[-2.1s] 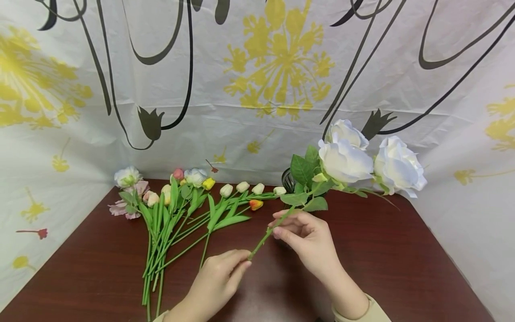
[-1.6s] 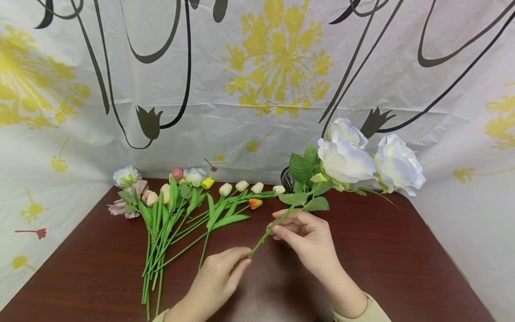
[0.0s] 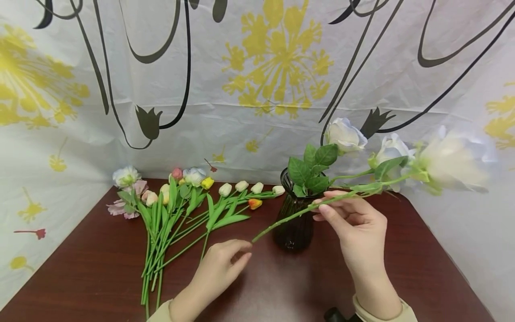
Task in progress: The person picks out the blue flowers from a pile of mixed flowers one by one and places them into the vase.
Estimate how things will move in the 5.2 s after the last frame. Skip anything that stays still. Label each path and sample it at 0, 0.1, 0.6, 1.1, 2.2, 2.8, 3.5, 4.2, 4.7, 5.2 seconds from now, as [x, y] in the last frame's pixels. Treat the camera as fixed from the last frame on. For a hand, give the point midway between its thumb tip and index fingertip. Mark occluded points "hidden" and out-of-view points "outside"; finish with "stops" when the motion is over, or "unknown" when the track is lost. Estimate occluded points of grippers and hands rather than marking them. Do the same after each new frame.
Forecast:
pale blue rose with long stem: [390, 183] [395, 182] [419, 182] [445, 183] [469, 188] [473, 190] [473, 190] [467, 189] [460, 189] [455, 190]
left hand: [256, 253] [258, 251] [268, 239] [278, 223] [291, 217] [290, 218] [291, 219] [292, 221] stops
right hand: [327, 202] [331, 201] [348, 194] [372, 188] [411, 181] [412, 181] [409, 181] [402, 181] [395, 182] [388, 182]

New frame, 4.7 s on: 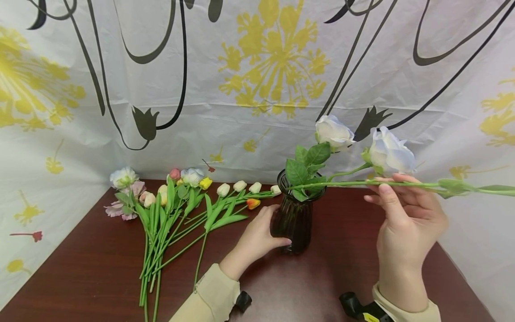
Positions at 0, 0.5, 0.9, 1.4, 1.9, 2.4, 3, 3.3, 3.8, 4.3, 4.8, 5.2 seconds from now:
pale blue rose with long stem: [455, 187] [450, 188] [433, 185] [421, 183] [405, 178] [397, 178] [385, 181] [376, 181] [374, 183] [375, 180] [360, 179] [344, 177]
right hand: [391, 180] [384, 181] [366, 182] [352, 185] [334, 188] [329, 189] [321, 190] [318, 192] [319, 192] [327, 192] [331, 198] [322, 203]

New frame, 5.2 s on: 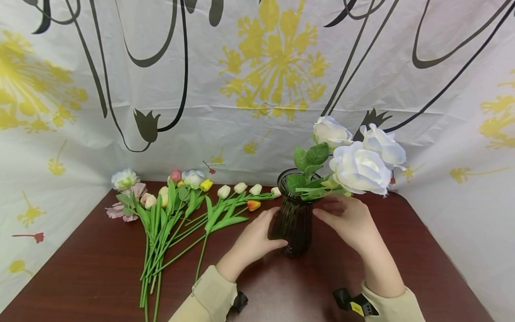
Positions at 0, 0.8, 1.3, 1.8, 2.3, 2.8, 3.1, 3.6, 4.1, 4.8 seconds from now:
left hand: [288, 223] [287, 223] [285, 225] [283, 231] [271, 238] [259, 237] [246, 239] [228, 237] [204, 218] [174, 216]

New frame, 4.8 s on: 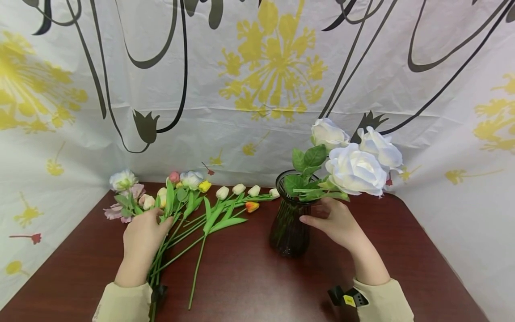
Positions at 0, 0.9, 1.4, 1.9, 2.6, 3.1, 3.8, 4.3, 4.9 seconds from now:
pale blue rose with leafy stem: [181, 201] [181, 201] [181, 201] [181, 201] [181, 200] [182, 200] [185, 199] [189, 196] [201, 183]
left hand: [173, 217] [167, 238] [167, 243] [167, 245] [165, 243] [168, 244] [164, 245] [170, 242] [183, 232]

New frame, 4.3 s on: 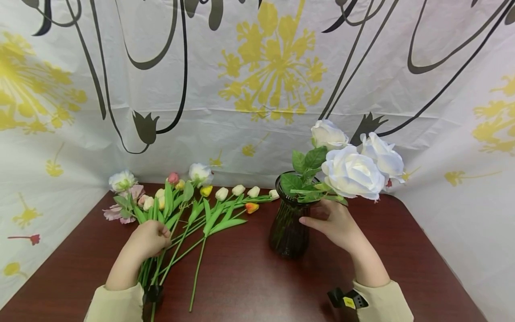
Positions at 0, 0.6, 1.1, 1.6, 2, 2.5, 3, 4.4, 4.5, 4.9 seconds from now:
pale blue rose with leafy stem: [188, 197] [201, 184] [209, 173] [221, 160] [228, 151] [234, 148] [246, 151] [293, 178] [294, 179] [298, 181]
left hand: [170, 243] [182, 233] [191, 229] [200, 224] [206, 224] [212, 225] [220, 232] [255, 258] [256, 259] [261, 262]
right hand: [308, 209] [308, 207] [308, 207] [309, 207] [311, 210] [313, 208] [307, 216] [274, 228] stops

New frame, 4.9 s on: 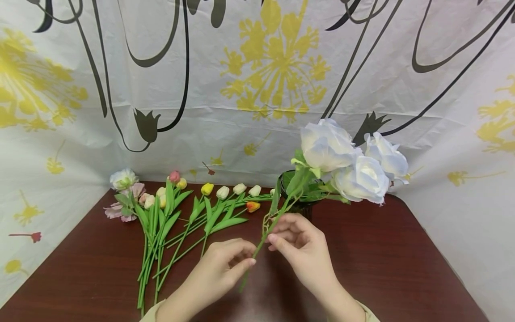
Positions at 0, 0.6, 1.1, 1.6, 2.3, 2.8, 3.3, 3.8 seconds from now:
pale blue rose with leafy stem: [300, 181] [301, 183] [317, 181] [345, 174] [385, 177] [417, 177] [442, 186] [453, 188]
left hand: [262, 262] [265, 263] [266, 261] [267, 259] [265, 248] [276, 231] [289, 222] [290, 218]
right hand: [276, 232] [277, 234] [288, 226] [308, 213] [334, 205] [354, 200] [380, 196] [393, 194]

